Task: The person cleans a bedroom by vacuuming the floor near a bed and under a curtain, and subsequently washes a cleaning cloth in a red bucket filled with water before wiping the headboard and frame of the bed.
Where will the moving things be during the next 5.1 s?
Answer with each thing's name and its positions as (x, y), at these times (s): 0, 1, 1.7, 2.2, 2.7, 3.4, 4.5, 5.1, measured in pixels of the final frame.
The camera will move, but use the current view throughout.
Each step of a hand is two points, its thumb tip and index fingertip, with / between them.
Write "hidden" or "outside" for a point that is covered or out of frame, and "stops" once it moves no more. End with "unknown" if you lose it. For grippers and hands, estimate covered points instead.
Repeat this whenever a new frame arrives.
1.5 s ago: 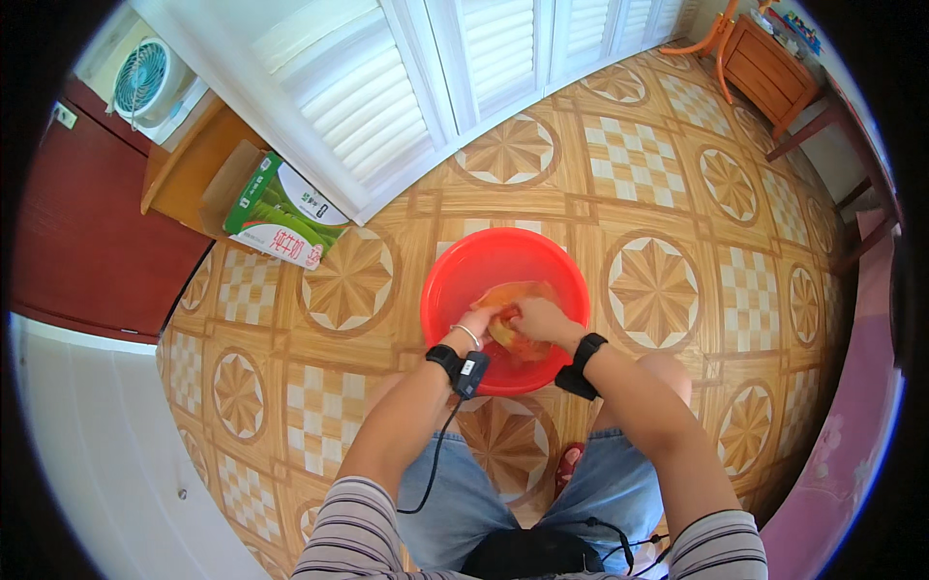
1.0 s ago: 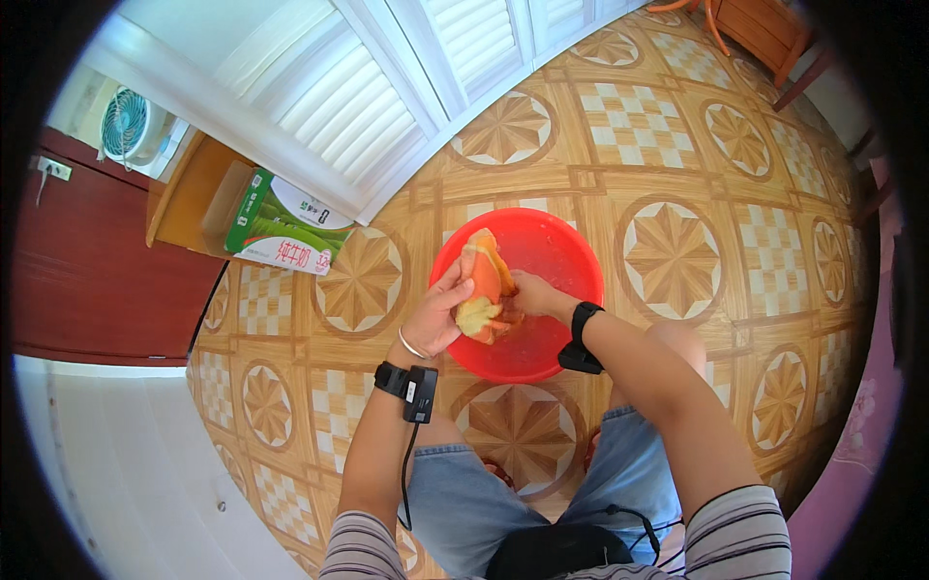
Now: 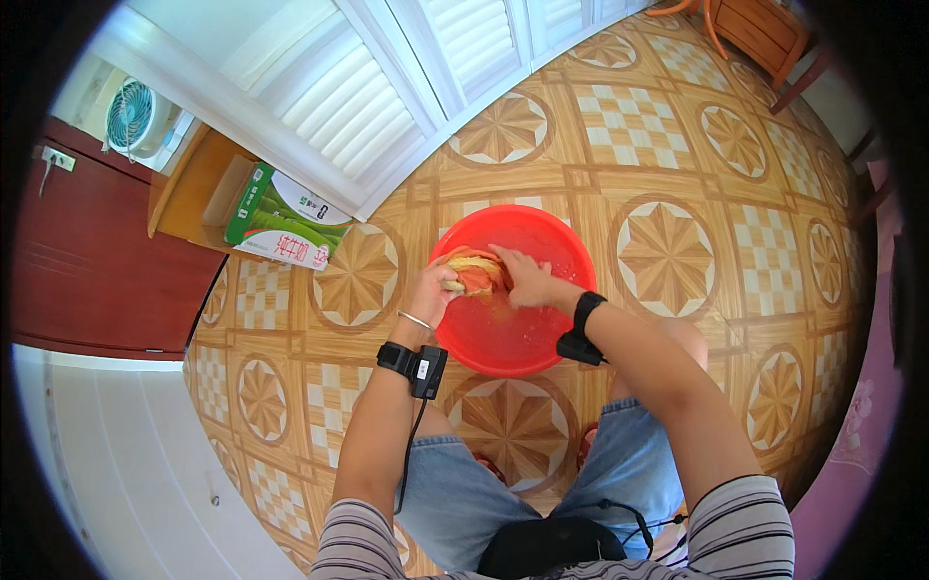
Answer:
orange and yellow cleaning cloth: (473, 271) (482, 284) (488, 291) (501, 295) (482, 277) (492, 290) (477, 275) (493, 300)
left hand: (450, 274)/(464, 257) (462, 259)/(487, 265) (477, 282)/(494, 276) (472, 274)/(488, 281) (463, 259)/(491, 259) (453, 280)/(468, 279) (469, 273)/(489, 265) (468, 277)/(487, 281)
right hand: (503, 305)/(497, 265) (485, 273)/(475, 264) (481, 268)/(499, 268) (525, 308)/(534, 280) (472, 275)/(472, 271) (511, 277)/(529, 268) (474, 276)/(489, 276) (523, 301)/(531, 290)

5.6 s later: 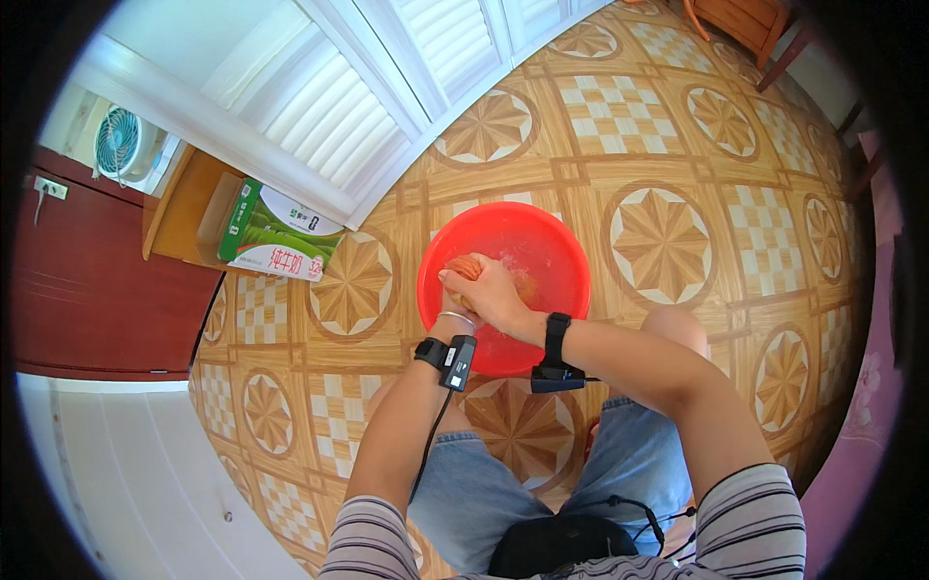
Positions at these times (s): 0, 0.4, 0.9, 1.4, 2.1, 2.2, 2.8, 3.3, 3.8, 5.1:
orange and yellow cleaning cloth: (464, 271) (486, 285) (499, 293) (484, 251) (477, 269) (487, 271) (488, 286) (494, 284) (488, 267) (492, 294)
left hand: (443, 263)/(474, 254) (461, 272)/(479, 263) (488, 288)/(467, 265) (464, 254)/(471, 243) (461, 262)/(476, 258) (472, 254)/(490, 253) (479, 249)/(484, 254) (488, 255)/(479, 259) (449, 235)/(472, 239) (488, 256)/(483, 254)
right hand: (451, 276)/(457, 271) (489, 263)/(505, 264) (515, 292)/(523, 283) (508, 221)/(486, 233) (467, 285)/(460, 277) (479, 287)/(474, 281) (475, 293)/(476, 303) (496, 308)/(503, 275) (475, 262)/(473, 280) (470, 318)/(483, 310)

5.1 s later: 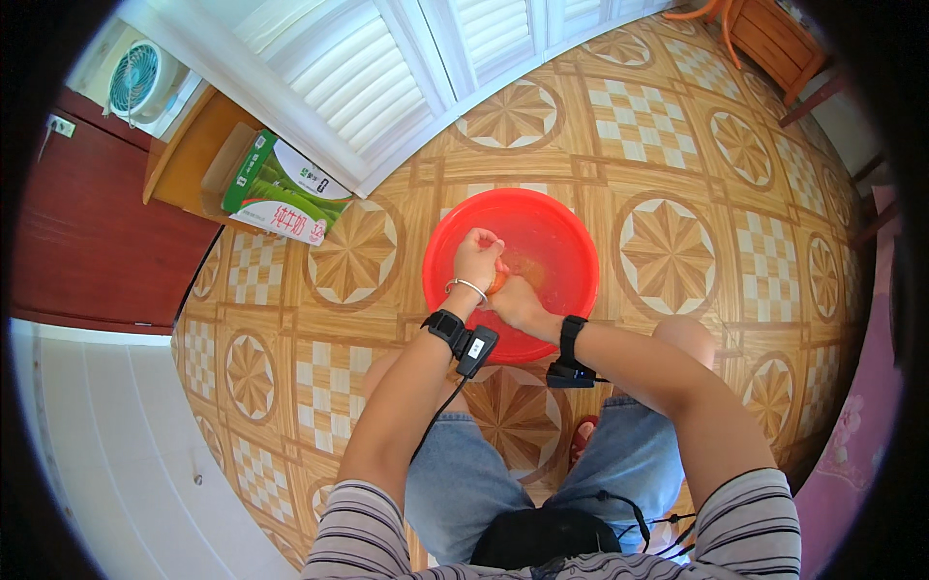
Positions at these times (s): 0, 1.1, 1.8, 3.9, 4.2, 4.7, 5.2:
orange and yellow cleaning cloth: (498, 280) (482, 254) (514, 375) (510, 354) (465, 335) (500, 310) (497, 301)
left hand: (499, 241)/(493, 239) (477, 227)/(486, 240) (486, 409)/(470, 356) (550, 508)/(606, 370) (380, 378)/(383, 316) (469, 309)/(455, 303) (488, 311)/(465, 292)
right hand: (473, 301)/(486, 294) (480, 274)/(491, 246) (573, 388)/(572, 359) (541, 492)/(543, 386) (562, 363)/(561, 325) (541, 298)/(556, 305) (546, 320)/(533, 280)

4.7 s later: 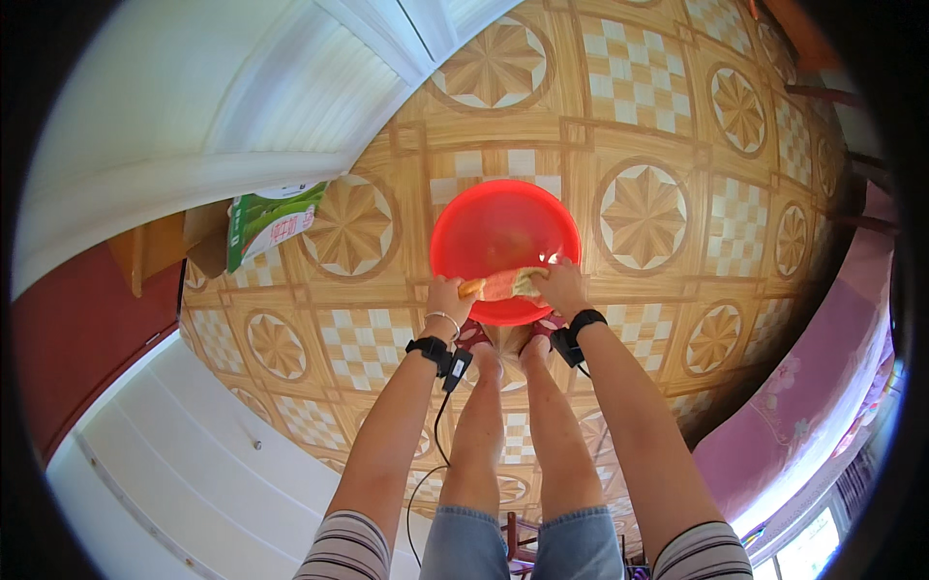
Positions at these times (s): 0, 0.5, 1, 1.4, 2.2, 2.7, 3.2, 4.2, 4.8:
orange and yellow cleaning cloth: (499, 286) (492, 261) (493, 278) (485, 279) (488, 296) (500, 296) (497, 279) (498, 288) (506, 323)
left hand: (474, 289)/(460, 282) (486, 273)/(461, 251) (473, 246)/(504, 258) (468, 272)/(476, 266) (490, 301)/(491, 268) (472, 271)/(487, 264) (483, 257)/(486, 253) (500, 256)/(489, 254) (506, 274)/(515, 268)
right hand: (534, 274)/(545, 274) (535, 276)/(524, 243) (502, 294)/(496, 283) (491, 264)/(503, 260) (515, 312)/(500, 290) (533, 250)/(503, 256) (496, 297)/(487, 295) (487, 306)/(508, 289) (506, 313)/(487, 327)

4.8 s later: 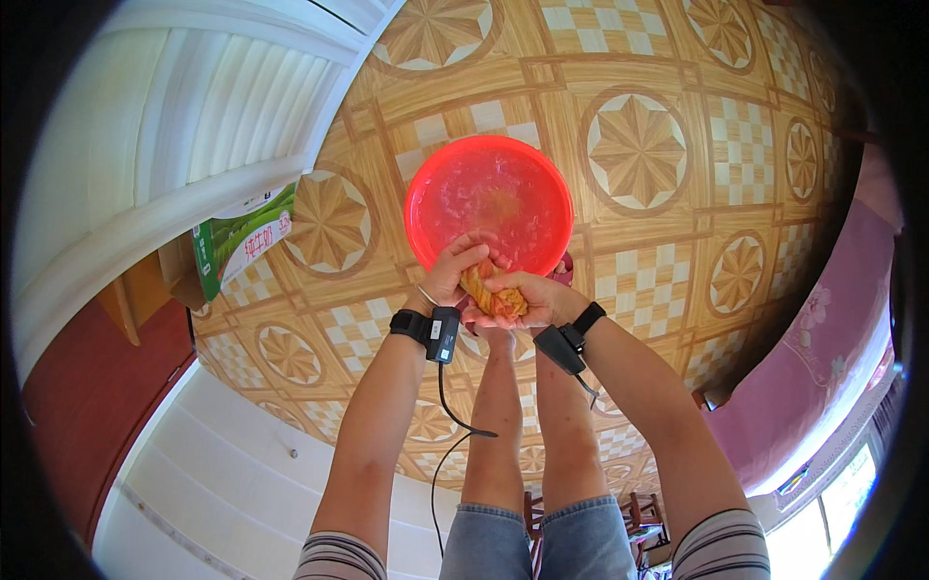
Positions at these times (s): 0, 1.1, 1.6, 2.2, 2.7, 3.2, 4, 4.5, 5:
orange and yellow cleaning cloth: (492, 294) (479, 274) (556, 333) (606, 567) outside outside outside outside (727, 568)
left hand: (483, 242)/(493, 233) (455, 234)/(466, 218) unknown
right hand: (489, 284)/(473, 301) (491, 302)/(518, 266) (547, 362)/(581, 321) outside outside outside outside outside outside

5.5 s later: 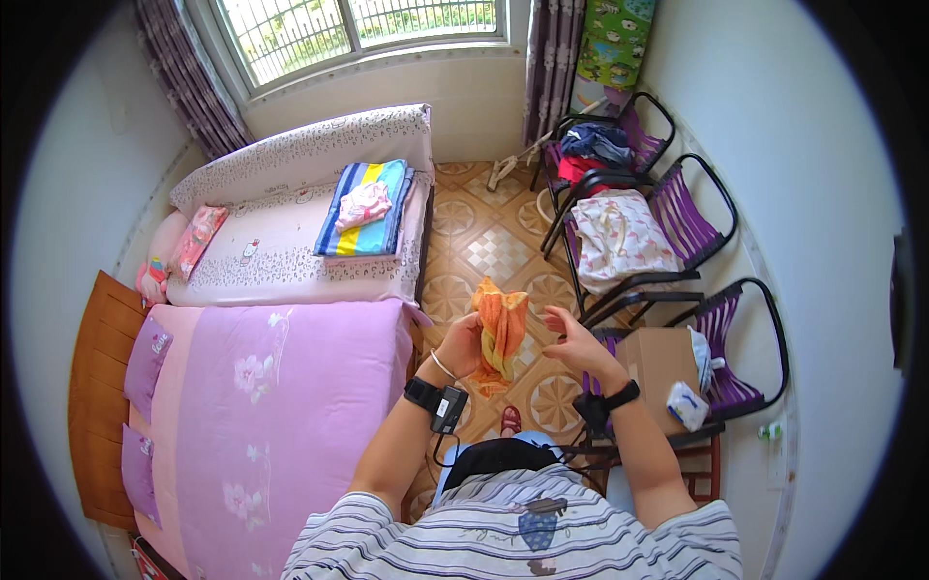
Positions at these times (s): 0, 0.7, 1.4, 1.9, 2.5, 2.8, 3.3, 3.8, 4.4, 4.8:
orange and yellow cleaning cloth: (498, 333) (475, 147) (489, 105) (482, 90) (423, 92) (417, 107) (421, 167) (406, 184) (434, 184) (411, 193)
left hand: (483, 317)/(505, 313) (430, 139)/(452, 145) (462, 112)/(450, 107) (455, 97)/(455, 105) (425, 92)/(418, 95) (429, 94)/(421, 98) (409, 117)/(391, 125) (409, 123)/(404, 137) stops
right hand: (541, 348)/(542, 310) (519, 119)/(510, 127) (522, 96)/(522, 88) (505, 75)/(508, 78) (425, 83)/(425, 90) (416, 112)/(416, 118) (416, 166)/(417, 172) (410, 184)/(403, 184) (433, 183)/(432, 187) (412, 190)/(410, 194)

